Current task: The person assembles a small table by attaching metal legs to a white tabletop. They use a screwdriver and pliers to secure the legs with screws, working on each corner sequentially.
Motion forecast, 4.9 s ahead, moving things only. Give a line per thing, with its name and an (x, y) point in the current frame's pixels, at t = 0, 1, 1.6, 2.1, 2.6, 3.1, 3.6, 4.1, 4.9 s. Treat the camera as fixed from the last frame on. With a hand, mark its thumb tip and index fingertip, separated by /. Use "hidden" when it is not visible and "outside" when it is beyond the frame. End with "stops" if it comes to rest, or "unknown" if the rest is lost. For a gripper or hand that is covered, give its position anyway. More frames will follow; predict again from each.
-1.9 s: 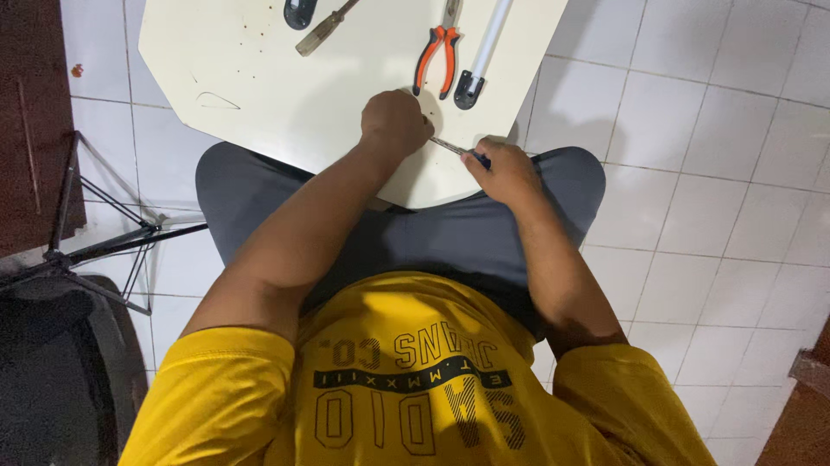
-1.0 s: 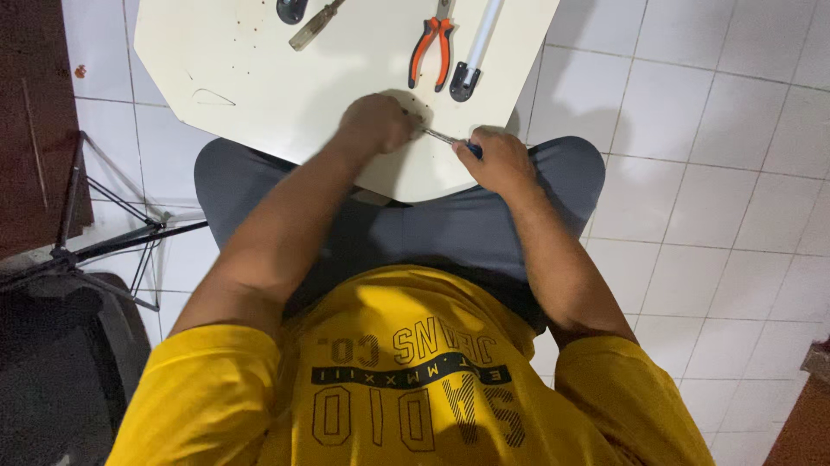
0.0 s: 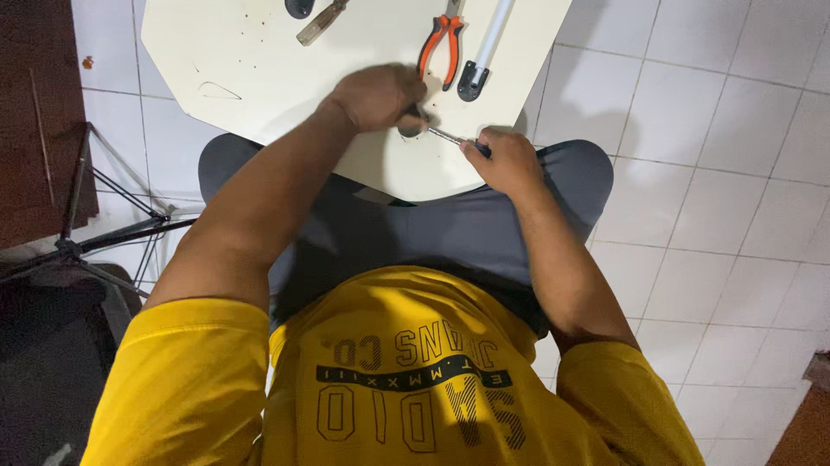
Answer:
blue-handled screwdriver: (467, 144) (454, 164) (450, 169) (453, 163) (471, 127) (458, 130) (456, 124) stops
left hand: (424, 132)/(415, 100) (402, 144)/(380, 142) (402, 142)/(383, 145) (405, 162)/(382, 126) (424, 140)/(394, 122) (424, 141)/(387, 139) (419, 145)/(404, 131) (417, 151)/(405, 124) (418, 124)/(409, 150)
right hand: (462, 146)/(483, 151) (453, 173)/(473, 173) (445, 177)/(463, 182) (447, 170)/(469, 179) (466, 139)/(477, 143) (451, 136)/(474, 147) (450, 131)/(467, 143) stops

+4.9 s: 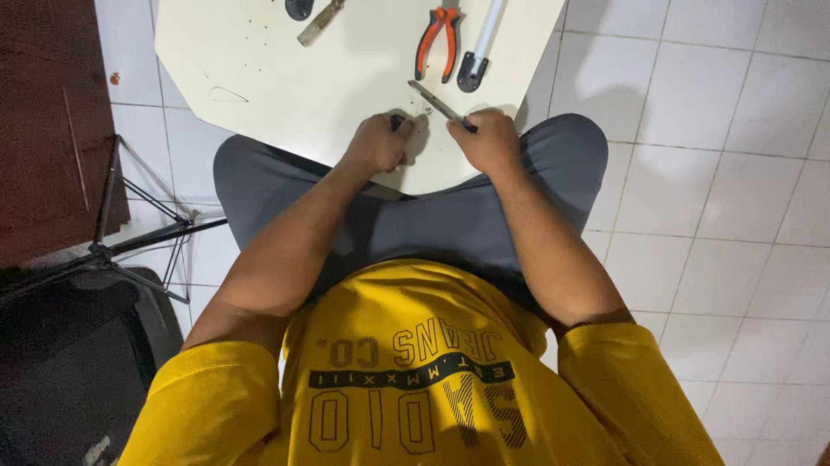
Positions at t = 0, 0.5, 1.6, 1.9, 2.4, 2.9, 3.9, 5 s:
black plastic leg bracket: (397, 124) hidden (390, 135) (384, 136) hidden hidden hidden (397, 138)
left hand: (412, 123)/(406, 149) (418, 157)/(390, 108) (388, 144)/(384, 135) (397, 142)/(388, 141) (410, 140)/(392, 134) (408, 135)/(403, 136) (421, 125)/(393, 128) (398, 115)/(390, 148)

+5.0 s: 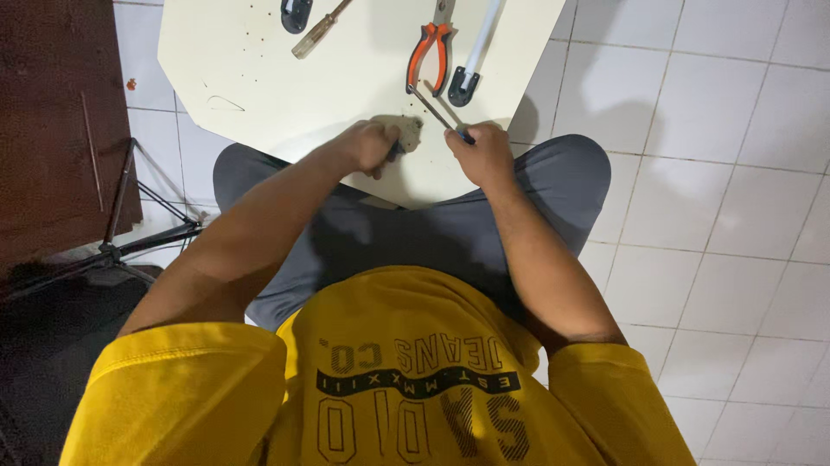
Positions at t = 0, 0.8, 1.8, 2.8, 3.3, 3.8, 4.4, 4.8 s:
blue-handled screwdriver: (453, 128) (458, 124) (453, 115) (457, 119) (457, 122) (462, 119) (373, 38) (370, 25)
orange needle-nose pliers: (434, 36) (434, 36) (434, 36) (434, 36) (434, 36) (434, 36) (434, 36) (434, 3)
black plastic leg bracket: (393, 149) hidden (387, 129) (389, 140) (396, 138) (403, 137) (378, 132) (379, 132)
left hand: (394, 127)/(386, 159) (442, 133)/(396, 122) (387, 142)/(381, 119) (379, 137)/(377, 126) (391, 150)/(386, 136) (411, 171)/(385, 144) (395, 157)/(370, 109) (392, 153)/(374, 112)
right hand: (446, 131)/(461, 146) (455, 127)/(461, 149) (457, 122)/(457, 142) (456, 123)/(461, 145) (453, 126)/(464, 141) (461, 122)/(469, 149) (390, 73)/(395, 38) (391, 24)/(407, 7)

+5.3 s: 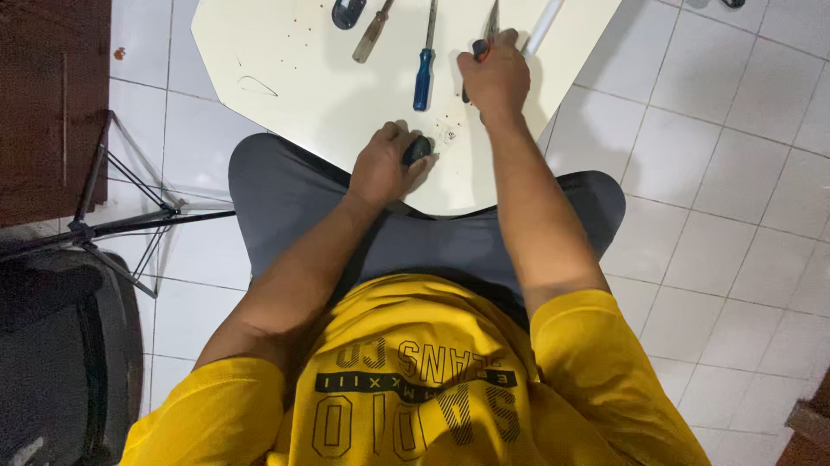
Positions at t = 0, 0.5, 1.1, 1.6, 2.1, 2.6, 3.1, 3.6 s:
orange needle-nose pliers: (484, 50) (473, 183) (479, 176) (462, 177) (455, 191) (446, 180) (447, 176) (443, 186)
left hand: (431, 160)/(416, 134) (424, 161)/(419, 143) (423, 160)/(426, 136) (425, 146)/(413, 140) (423, 134)/(405, 134) (425, 129)/(406, 137) (422, 134)/(400, 145) (406, 159)/(395, 109)
right hand: (465, 56)/(490, 47) (476, 194)/(466, 188) (490, 189)/(484, 184) (475, 192)/(460, 178) (467, 198)/(458, 195) (452, 191)/(447, 194) (456, 189)/(439, 184) (443, 191)/(439, 201)

